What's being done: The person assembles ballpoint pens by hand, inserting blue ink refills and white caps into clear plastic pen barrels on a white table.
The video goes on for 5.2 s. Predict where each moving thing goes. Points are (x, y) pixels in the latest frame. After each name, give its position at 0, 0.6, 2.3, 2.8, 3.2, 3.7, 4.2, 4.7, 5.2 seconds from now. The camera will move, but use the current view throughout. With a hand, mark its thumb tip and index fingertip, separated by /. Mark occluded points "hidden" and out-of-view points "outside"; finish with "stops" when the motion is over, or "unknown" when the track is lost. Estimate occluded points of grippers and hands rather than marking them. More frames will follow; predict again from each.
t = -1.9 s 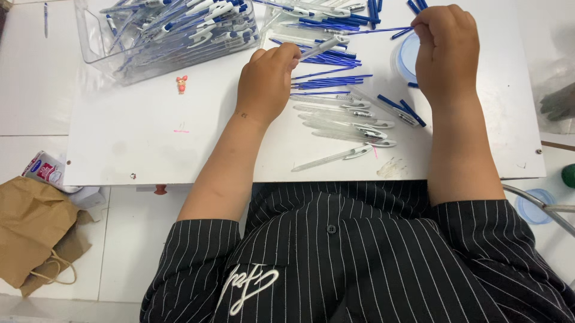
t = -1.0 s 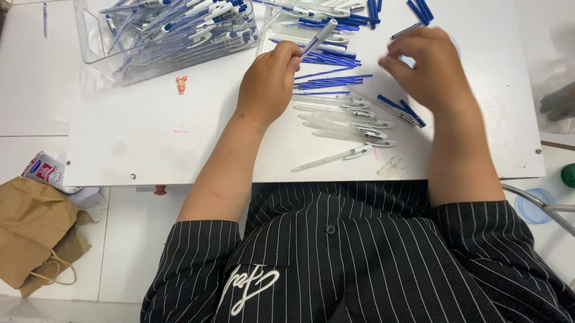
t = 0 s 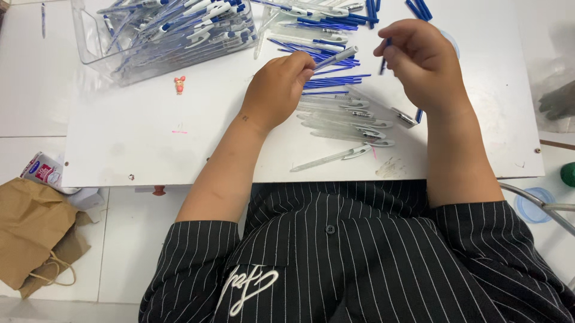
short dark blue pen plunger: (385, 57) (371, 52) (362, 57) hidden hidden hidden hidden hidden hidden
clear pen barrel with white clip: (331, 158) (331, 158) (331, 158) (331, 158) (331, 158) (335, 131) (334, 56) (336, 58) (341, 68)
right hand: (391, 51)/(383, 36) (380, 50)/(383, 46) (371, 45)/(361, 72) (379, 48)/(376, 50) (423, 26)/(420, 36) (422, 59)/(424, 57) (436, 38)/(429, 37) (429, 44)/(417, 44) (387, 50)/(389, 47)

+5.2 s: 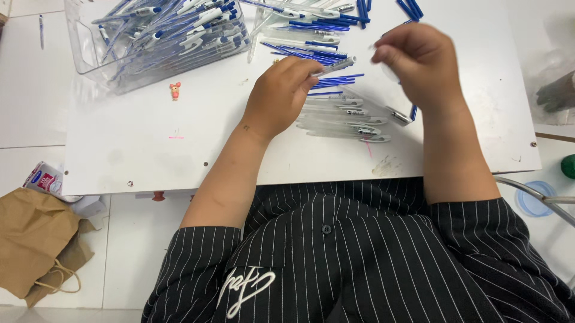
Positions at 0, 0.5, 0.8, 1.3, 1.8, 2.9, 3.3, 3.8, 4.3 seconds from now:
clear pen barrel with white clip: (332, 68) (334, 72) (331, 75) (307, 46) (304, 47) (306, 52) (321, 67) (319, 65) (321, 70)
small metal spring: (372, 47) (361, 63) hidden hidden hidden hidden hidden hidden hidden
thin blue ink refill: hidden hidden hidden (327, 78) (358, 36) (305, 54) hidden hidden hidden
short dark blue pen plunger: (413, 111) (413, 111) (413, 111) (413, 111) (413, 111) (413, 111) (402, 90) (354, 54) (352, 65)
left hand: (313, 78)/(321, 69) (315, 82)/(321, 71) (317, 83)/(323, 74) (296, 66)/(293, 54) (290, 64)/(296, 46) (295, 70)/(299, 57) (305, 81)/(311, 70) (306, 77)/(315, 64) (305, 80)/(315, 68)
right hand: (379, 49)/(380, 46) (369, 56)/(367, 58) (355, 64)/(352, 62) (362, 74)/(358, 72) (403, 36)/(395, 36) (411, 54)/(419, 58) (413, 97)/(416, 108) (371, 59)/(361, 53) (366, 62)/(357, 61)

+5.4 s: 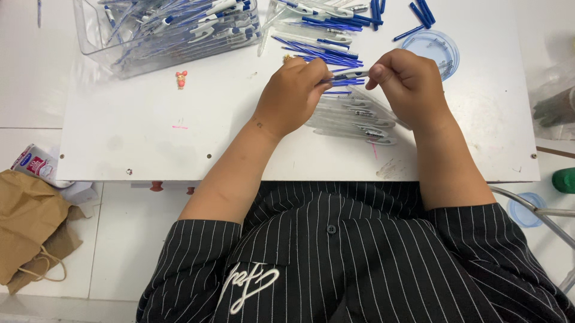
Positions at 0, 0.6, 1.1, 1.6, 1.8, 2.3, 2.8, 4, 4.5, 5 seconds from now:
clear pen barrel with white clip: (343, 77) (348, 77) (341, 60) hidden hidden hidden hidden hidden hidden hidden
clear pen barrel with white clip: (346, 101) (346, 101) (346, 101) (346, 101) (346, 101) (346, 101) (356, 97) (360, 73) (342, 54) (343, 59)
left hand: (326, 84)/(322, 83) (329, 83)/(323, 88) (320, 73)/(320, 66) outside (316, 59)/(310, 41) (344, 114)/(342, 106) (330, 98)/(332, 102) (336, 71)/(337, 75) (315, 57)/(320, 58) (316, 60)/(320, 59)
right hand: (375, 68)/(372, 80) (378, 53)/(385, 92) (409, 34)/(371, 76) (415, 37)/(405, 53) (415, 41)/(413, 55) (440, 55)/(439, 58) (426, 68)/(417, 66) (385, 51)/(372, 46) (347, 68)/(344, 74) (351, 74)/(348, 75)

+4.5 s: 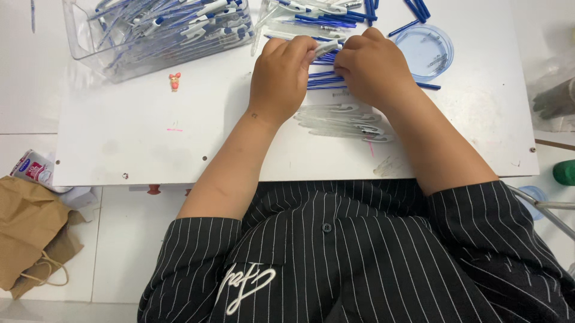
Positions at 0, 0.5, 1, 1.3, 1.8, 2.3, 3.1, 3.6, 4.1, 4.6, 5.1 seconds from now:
clear pen barrel with white clip: (325, 48) (325, 54) (317, 50) (316, 47) (321, 56) (325, 58) (324, 61) (328, 57) (332, 65) (332, 56) (336, 61)
thin blue ink refill: hidden hidden (349, 50) (364, 40) (360, 47) hidden hidden hidden hidden hidden hidden
short dark blue pen plunger: hidden hidden hidden hidden hidden hidden (362, 39) (351, 53) (346, 60) (354, 51) hidden
left hand: (308, 53)/(313, 55) (309, 57)/(313, 56) (299, 55)/(307, 55) (296, 53)/(305, 52) (305, 57)/(310, 58) (311, 61)/(314, 61) (304, 64)/(314, 67) (312, 61)/(318, 62) (320, 64)/(324, 67) (316, 69)/(329, 48) (323, 77)/(322, 61)
right hand: (342, 64)/(339, 71) (346, 70)/(343, 71) (372, 54)/(367, 57) (411, 36)/(397, 39) (395, 39)/(386, 43) (398, 21)/(398, 4) (369, 45)/(371, 40) (364, 56)/(354, 53) (351, 58)/(344, 58) (361, 43)/(363, 45) (359, 44)/(362, 56)

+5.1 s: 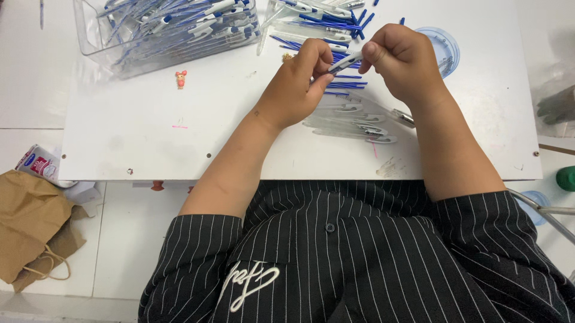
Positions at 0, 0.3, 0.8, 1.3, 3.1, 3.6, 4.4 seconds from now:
left hand: (328, 79)/(328, 64) (329, 78)/(320, 69) (327, 77)/(322, 72) (328, 75)/(324, 62) outside (318, 70)/(327, 69) (360, 98)/(355, 97)
right hand: (365, 47)/(367, 59) (367, 36)/(372, 69) (362, 35)/(373, 77) (365, 42)/(368, 52) (405, 23)/(404, 28) (405, 42)/(405, 33) (378, 67)/(372, 68)

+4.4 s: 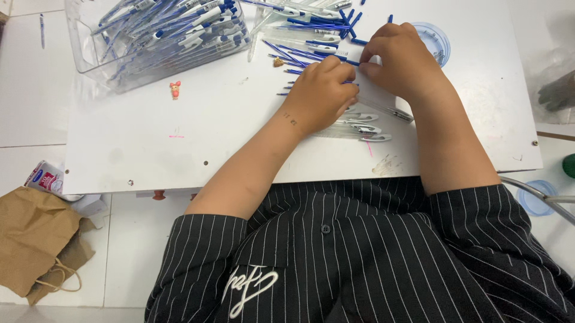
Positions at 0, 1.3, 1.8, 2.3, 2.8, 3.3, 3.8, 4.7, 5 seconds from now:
clear pen barrel with white clip: (381, 107) (293, 13) (311, 24) (315, 33) (309, 21) (316, 21) (324, 27) (317, 60) (313, 68)
thin blue ink refill: hidden (319, 81) (366, 17) (369, 18) (307, 23) (312, 25) (320, 31) hidden hidden
left hand: (351, 96)/(346, 96) (290, 38)/(294, 33) (279, 40)/(285, 37) (267, 52)/(285, 40) (283, 47)/(295, 34) (292, 51)/(296, 40) (294, 57)/(300, 49) (304, 66)/(313, 60) (303, 72)/(307, 63)
right hand: (368, 64)/(362, 65) (348, 83)/(348, 83) (397, 23)/(386, 21) (419, 13)/(395, 10) (387, 22)/(387, 8) (410, 37)/(400, 32) (409, 38)/(396, 34) (415, 37)/(400, 31) (411, 39)/(404, 31)

